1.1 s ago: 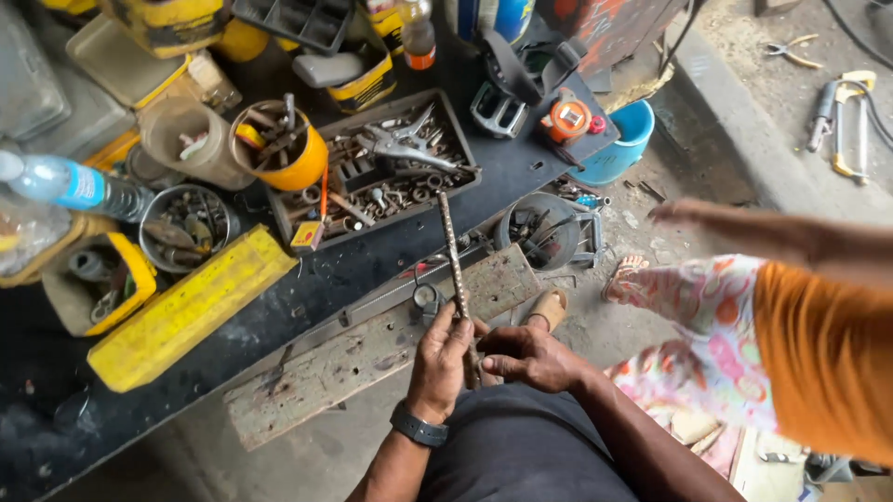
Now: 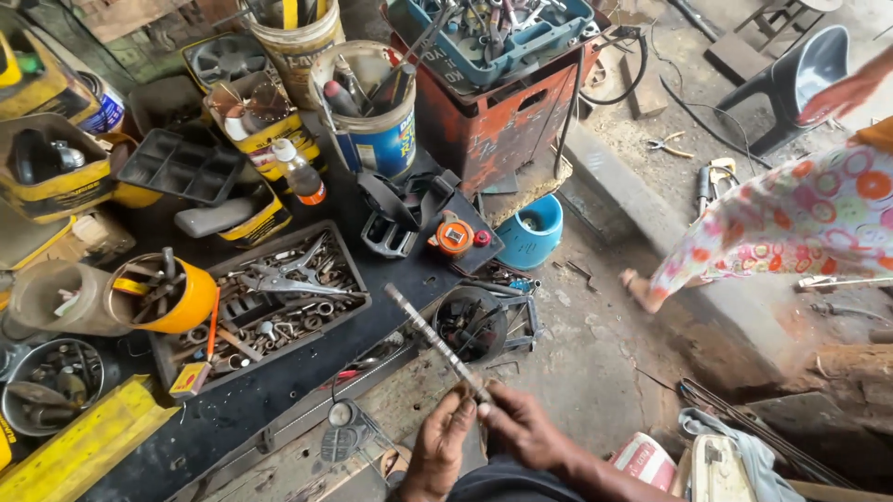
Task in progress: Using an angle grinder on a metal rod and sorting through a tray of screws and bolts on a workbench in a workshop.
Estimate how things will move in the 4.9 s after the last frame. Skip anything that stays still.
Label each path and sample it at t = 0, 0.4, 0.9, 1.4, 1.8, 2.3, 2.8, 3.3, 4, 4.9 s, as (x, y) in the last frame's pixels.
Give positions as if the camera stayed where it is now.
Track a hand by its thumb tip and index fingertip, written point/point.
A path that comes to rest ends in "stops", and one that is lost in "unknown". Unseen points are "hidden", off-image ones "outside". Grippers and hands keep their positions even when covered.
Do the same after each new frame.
ribbed metal rod: (445, 351) (431, 369) (428, 368) (409, 436) (426, 467) outside outside (169, 487) (152, 469) (154, 459)
left hand: (468, 407)/(474, 382) (446, 389)/(459, 386) (441, 429)/(448, 413) (439, 493)/(419, 467) outside outside outside outside outside/(114, 494) outside/(114, 495)
right hand: (480, 408)/(474, 414) (502, 439)/(471, 382) (611, 234)/(602, 170) (461, 446)/(447, 441) outside outside (329, 487)/(353, 451) (322, 444)/(356, 418) (320, 445)/(355, 426) (253, 440)/(241, 415)

